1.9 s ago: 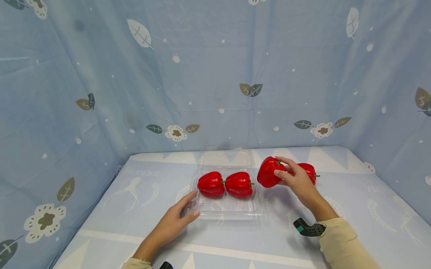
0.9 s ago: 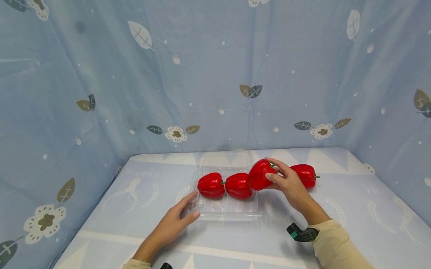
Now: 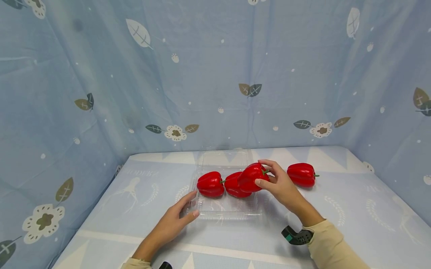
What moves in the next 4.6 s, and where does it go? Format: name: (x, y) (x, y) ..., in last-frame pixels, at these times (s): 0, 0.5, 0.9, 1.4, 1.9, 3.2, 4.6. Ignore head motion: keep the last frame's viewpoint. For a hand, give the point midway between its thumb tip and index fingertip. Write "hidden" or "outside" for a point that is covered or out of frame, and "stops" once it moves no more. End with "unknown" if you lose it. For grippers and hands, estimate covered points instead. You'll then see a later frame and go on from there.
red bell pepper: (253, 178) (247, 181) (244, 182) (243, 184) (242, 188) (239, 194) (237, 199)
right hand: (255, 172) (253, 174) (247, 178) (246, 180) (244, 184) (240, 191) (238, 200)

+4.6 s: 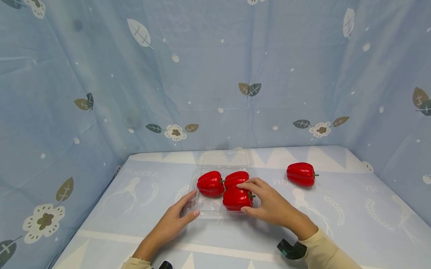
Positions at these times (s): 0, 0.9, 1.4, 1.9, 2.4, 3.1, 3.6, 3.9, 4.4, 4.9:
right hand: (237, 199) (239, 199) (241, 197) (241, 198) (241, 199) (241, 200) (242, 199) (245, 196) (261, 181) (282, 170)

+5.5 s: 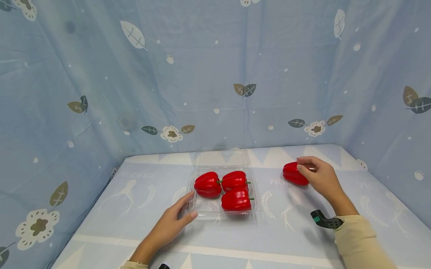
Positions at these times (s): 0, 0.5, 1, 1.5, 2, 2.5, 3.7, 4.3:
red bell pepper: (296, 173) (296, 173) (296, 173) (296, 173) (295, 171) (284, 169) (266, 171) (259, 171)
right hand: (297, 163) (309, 163) (303, 166) (300, 170) (300, 167) (289, 166) (268, 168) (261, 169)

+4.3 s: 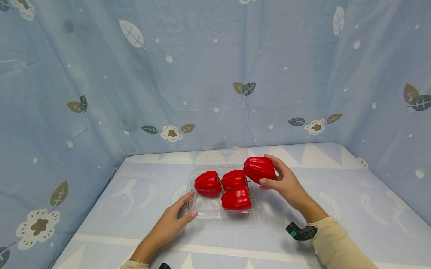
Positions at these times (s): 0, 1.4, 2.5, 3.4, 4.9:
red bell pepper: (259, 170) (251, 174) (238, 170) (224, 174) (208, 195)
right hand: (261, 168) (254, 167) (241, 164) (228, 163) (207, 194)

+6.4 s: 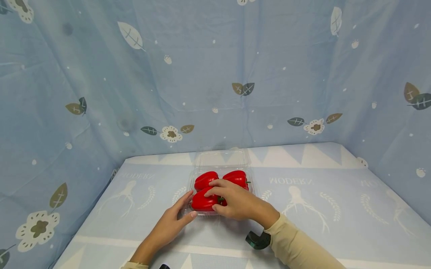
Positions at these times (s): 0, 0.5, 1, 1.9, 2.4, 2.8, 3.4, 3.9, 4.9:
right hand: (207, 203) (207, 204) (217, 187) (256, 158) (254, 159) (248, 159) (249, 158) (251, 155) (256, 145)

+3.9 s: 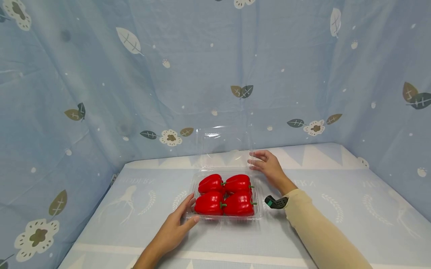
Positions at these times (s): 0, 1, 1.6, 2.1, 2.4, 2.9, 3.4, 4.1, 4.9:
left hand: (195, 205) (195, 204) (196, 204) (196, 204) (195, 204) (194, 204) (193, 203) (192, 204) (188, 200)
right hand: (251, 157) (256, 148) (256, 152) (251, 154) (250, 164) (248, 181) (245, 196) stops

